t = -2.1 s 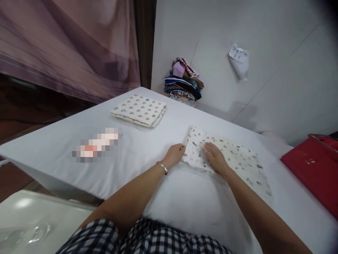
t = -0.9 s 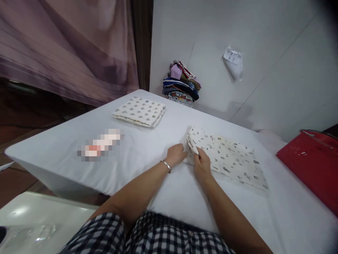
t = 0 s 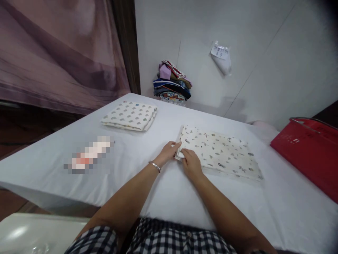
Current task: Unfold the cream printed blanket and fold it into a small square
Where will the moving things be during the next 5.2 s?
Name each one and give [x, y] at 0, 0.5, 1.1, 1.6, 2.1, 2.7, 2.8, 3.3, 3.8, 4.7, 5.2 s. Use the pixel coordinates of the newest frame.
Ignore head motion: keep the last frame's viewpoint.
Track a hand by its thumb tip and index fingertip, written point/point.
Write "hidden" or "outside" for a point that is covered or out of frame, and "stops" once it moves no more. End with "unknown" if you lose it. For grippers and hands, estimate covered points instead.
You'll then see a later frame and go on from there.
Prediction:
cream blanket with small mixed prints: [218, 151] [215, 150] [211, 148] [213, 149] [218, 153] [220, 150] [219, 149] [215, 149] stops
left hand: [181, 143]/[178, 145] [180, 151]/[176, 144] [180, 149]/[177, 144] [180, 149]/[177, 144] [181, 156]/[178, 147] [179, 156]/[179, 151] [179, 156]/[179, 152] [182, 151]/[179, 152] stops
right hand: [185, 158]/[179, 150] [203, 172]/[202, 159] [260, 172]/[262, 179] [254, 167]/[255, 170] unknown

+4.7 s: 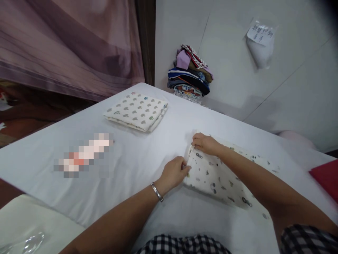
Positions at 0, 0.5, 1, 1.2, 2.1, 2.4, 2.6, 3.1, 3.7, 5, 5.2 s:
cream blanket with small mixed prints: [233, 174] [232, 172] [234, 173] [235, 174] [235, 173] [234, 170] [235, 168] [234, 168] [233, 169] [238, 178] [239, 181]
left hand: [189, 167]/[185, 169] [187, 167]/[185, 169] [189, 168]/[187, 164] [191, 169]/[187, 169] [186, 171]/[184, 172] [186, 170]/[183, 168] [185, 170]/[184, 169] [185, 171]/[183, 172] [186, 171]/[184, 169] [183, 168]/[181, 160] [184, 167]/[181, 159]
right hand: [196, 147]/[195, 149] [194, 146]/[192, 147] [197, 146]/[194, 149] [198, 147]/[194, 149] [195, 143]/[187, 140] [204, 136]/[203, 131] [203, 140]/[204, 134] [197, 134]/[197, 131] [197, 130]/[197, 129] [188, 186]/[191, 167] [192, 189]/[191, 173]

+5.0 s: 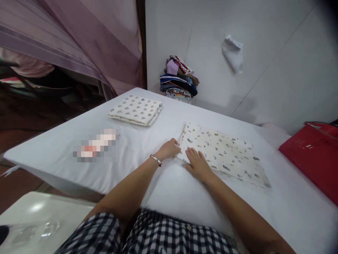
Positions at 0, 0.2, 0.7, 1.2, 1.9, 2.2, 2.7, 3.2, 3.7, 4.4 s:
cream blanket with small mixed prints: [221, 152] [221, 154] [221, 154] [222, 154] [226, 158] [226, 158] [225, 156] [220, 153] stops
left hand: [179, 151]/[177, 146] [179, 150]/[177, 145] [180, 151]/[178, 146] [182, 147]/[180, 147] [182, 158]/[177, 146] [179, 157]/[175, 146] [180, 156]/[175, 146] [178, 153]/[174, 145] [178, 153]/[174, 144] [180, 148]/[185, 144]
right hand: [184, 163]/[185, 151] [187, 164]/[185, 154] [183, 158]/[179, 154] [184, 156]/[180, 154] [185, 156]/[182, 154] [185, 156]/[182, 154] [182, 158]/[178, 157] [203, 170]/[200, 159] [275, 193]/[278, 183] [264, 186]/[255, 177]

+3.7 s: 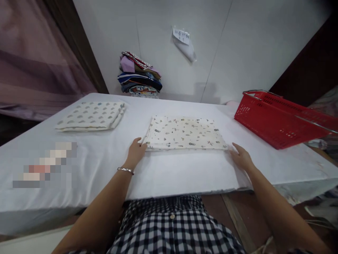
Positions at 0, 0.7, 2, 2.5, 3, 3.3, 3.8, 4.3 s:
cream blanket with small mixed prints: [184, 133] [183, 132] [185, 131] [196, 128] [182, 147] [179, 143] stops
left hand: [145, 145]/[142, 139] [144, 140]/[149, 135] [143, 143]/[148, 137] [128, 90]/[128, 85] [152, 118]/[151, 119] [149, 118]/[148, 116] [169, 119]/[170, 119] [168, 123]/[170, 125]
right hand: [230, 151]/[231, 144] [222, 148]/[216, 144] [229, 141]/[224, 137] [273, 107]/[276, 96] [212, 123]/[211, 119] [208, 122]/[207, 118] [189, 122]/[188, 120] [189, 123]/[188, 125]

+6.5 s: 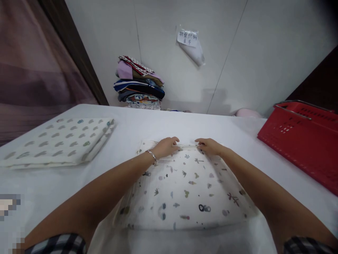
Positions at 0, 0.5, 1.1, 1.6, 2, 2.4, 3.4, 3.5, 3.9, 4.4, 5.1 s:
cream blanket with small mixed prints: [184, 183] [184, 183] [184, 182] [184, 182] [185, 180] [186, 180] [198, 177] [198, 177] [193, 179] [194, 180] [195, 181]
left hand: [180, 147]/[178, 144] [181, 142]/[175, 147] [185, 140]/[176, 147] [183, 144]/[177, 146] [180, 144]/[178, 145] [180, 144]/[178, 145] [173, 162]/[168, 150] [168, 161]/[163, 151] [136, 158]/[137, 155] [135, 156]/[140, 156] [137, 157]/[140, 156]
right hand: [199, 146]/[195, 143] [198, 145]/[198, 148] [198, 143]/[200, 147] [199, 143]/[200, 146] [210, 142]/[213, 147] [214, 142]/[217, 143] [188, 157]/[187, 147] [188, 157]/[188, 148] [172, 149]/[170, 147] [146, 147]/[145, 147] [148, 145]/[147, 144]

